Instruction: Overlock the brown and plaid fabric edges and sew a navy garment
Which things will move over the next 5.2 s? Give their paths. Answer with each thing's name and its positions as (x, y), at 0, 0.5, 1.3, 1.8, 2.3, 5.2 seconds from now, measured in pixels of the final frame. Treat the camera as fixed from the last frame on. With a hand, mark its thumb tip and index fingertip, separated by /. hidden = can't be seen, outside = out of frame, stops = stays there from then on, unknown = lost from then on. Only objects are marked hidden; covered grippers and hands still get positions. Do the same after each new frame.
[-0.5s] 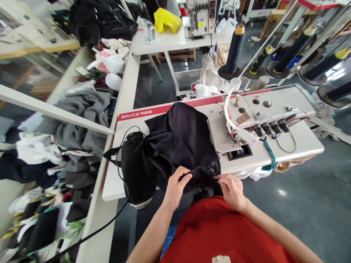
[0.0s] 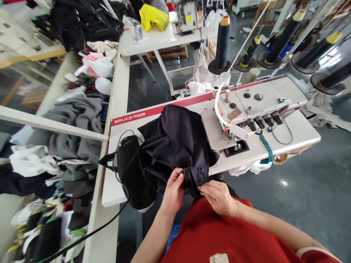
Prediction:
navy garment: (178, 148) (176, 150) (174, 148) (170, 151) (161, 159) outside
left hand: (184, 174)/(184, 175) (181, 174)/(182, 175) (178, 171)/(178, 173) (168, 165)/(169, 164) (150, 160)/(155, 158) unknown
right hand: (205, 192)/(197, 191) (209, 187)/(203, 187) (210, 167)/(209, 168) (201, 154)/(203, 157) (196, 159)/(180, 152) unknown

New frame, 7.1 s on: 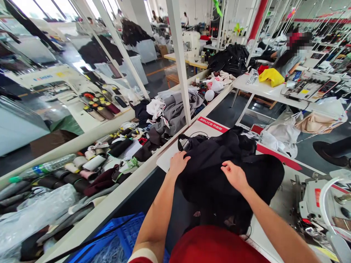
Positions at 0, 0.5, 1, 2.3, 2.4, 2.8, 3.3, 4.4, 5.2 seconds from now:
navy garment: (228, 172) (233, 174) (234, 174) (264, 190) (262, 188) (253, 180) (266, 196) (273, 191) (261, 183)
left hand: (189, 154)/(187, 154) (233, 217)/(235, 211) (204, 182)/(213, 180) (272, 193)/(270, 192) (268, 194)/(268, 193) (253, 159)/(252, 158) (302, 203)/(299, 201) outside (287, 209)/(283, 201)
right hand: (224, 167)/(224, 165) (237, 175)/(236, 174) (232, 190)/(230, 189) (285, 219)/(281, 212) (283, 221)/(278, 215) (268, 200)/(267, 203) (303, 251)/(302, 256) (305, 247)/(299, 251) (305, 249)/(303, 254)

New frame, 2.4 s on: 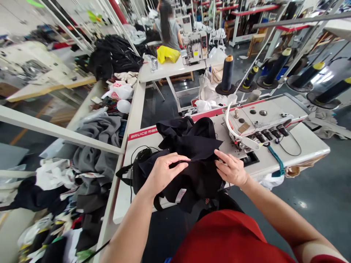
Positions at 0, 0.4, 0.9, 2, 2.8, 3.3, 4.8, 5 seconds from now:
navy garment: (188, 161) (165, 168) (202, 158) (205, 149) (198, 151) (209, 149) (204, 154) (206, 153)
left hand: (187, 164)/(190, 162) (150, 152)/(154, 150) (222, 140)/(221, 140) (257, 153)/(255, 144) (222, 151)/(218, 148) (219, 129)/(218, 131) (232, 145)/(233, 145) (226, 149)/(229, 149)
right hand: (217, 165)/(213, 164) (185, 171)/(188, 173) (236, 170)/(240, 172) (244, 160)/(245, 165) (245, 162)/(246, 165) (236, 162)/(238, 164) (245, 165)/(246, 167) (248, 166)/(247, 168)

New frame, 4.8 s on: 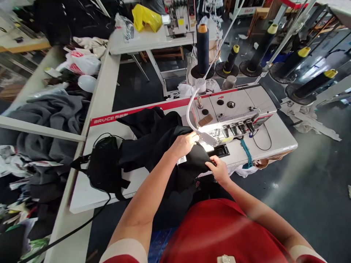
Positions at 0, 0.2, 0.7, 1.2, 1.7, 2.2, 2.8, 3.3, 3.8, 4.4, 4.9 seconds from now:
navy garment: (162, 150) (161, 149) (161, 148) (163, 147) (163, 147) (165, 142) (162, 139) (164, 138) (169, 135) stops
left hand: (195, 141)/(198, 141) (185, 146)/(190, 146) (180, 152)/(185, 150) (196, 136)/(199, 137) (190, 144)/(194, 146) (184, 155)/(187, 156) (178, 152)/(180, 155) (184, 151)/(186, 155) (193, 145)/(194, 149) (191, 144)/(192, 148) (188, 144)/(192, 142)
right hand: (207, 163)/(209, 165) (209, 164)/(209, 166) (208, 168)/(207, 170) (208, 160)/(207, 162) (206, 156)/(205, 156) (204, 161)/(200, 159) (204, 161)/(199, 163) (199, 161)/(199, 156) (213, 149)/(211, 151) (212, 150)/(210, 151) (210, 151)/(207, 152)

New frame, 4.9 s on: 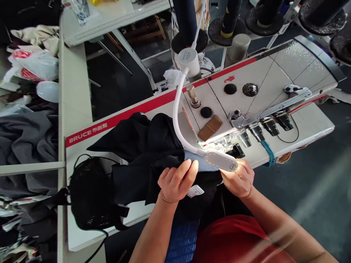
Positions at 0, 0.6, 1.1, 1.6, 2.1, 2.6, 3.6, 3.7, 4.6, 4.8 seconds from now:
navy garment: (154, 159) (108, 233) (148, 176) (155, 179) (161, 181) (158, 189) (156, 188) (157, 186) (154, 183) (155, 183)
left hand: (189, 165)/(195, 164) (61, 157)/(72, 147) (205, 149)/(206, 149) (203, 155)/(206, 153) (207, 159)/(210, 151) (206, 157)/(208, 149) (219, 188)/(224, 184) (220, 189)/(223, 185) (216, 190)/(222, 187) (220, 191)/(222, 189)
right hand: (224, 168)/(221, 172) (88, 222)/(111, 215) (218, 184)/(219, 186) (218, 176)/(218, 177) (224, 176)/(220, 173) (232, 197)/(224, 184) (225, 193)/(217, 180) (225, 193)/(216, 180) (227, 198)/(221, 187) (227, 197)/(220, 186)

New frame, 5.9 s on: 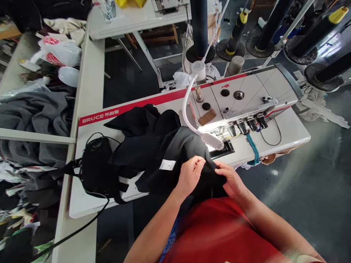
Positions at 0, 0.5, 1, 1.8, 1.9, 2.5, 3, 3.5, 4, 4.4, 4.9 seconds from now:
navy garment: (162, 153) (161, 153) (157, 152) (172, 152) (175, 153) (162, 148) (158, 150) stops
left hand: (204, 161)/(205, 165) (204, 167)/(210, 163) (210, 163)/(213, 164) (165, 143)/(166, 143) (160, 137)/(160, 137) (182, 189)/(193, 185) (199, 148)/(202, 144) (199, 148)/(203, 149) (198, 149)/(198, 154) (196, 146)/(197, 150) (194, 150)/(198, 156)
right hand: (215, 172)/(210, 162) (211, 172)/(206, 161) (214, 169)/(207, 159) (216, 173)/(211, 166) (216, 172)/(212, 166) (215, 168)/(212, 164) (203, 158)/(205, 161) (212, 158)/(211, 162) (210, 151)/(216, 157) (200, 178)/(201, 180) (202, 163)/(198, 161)

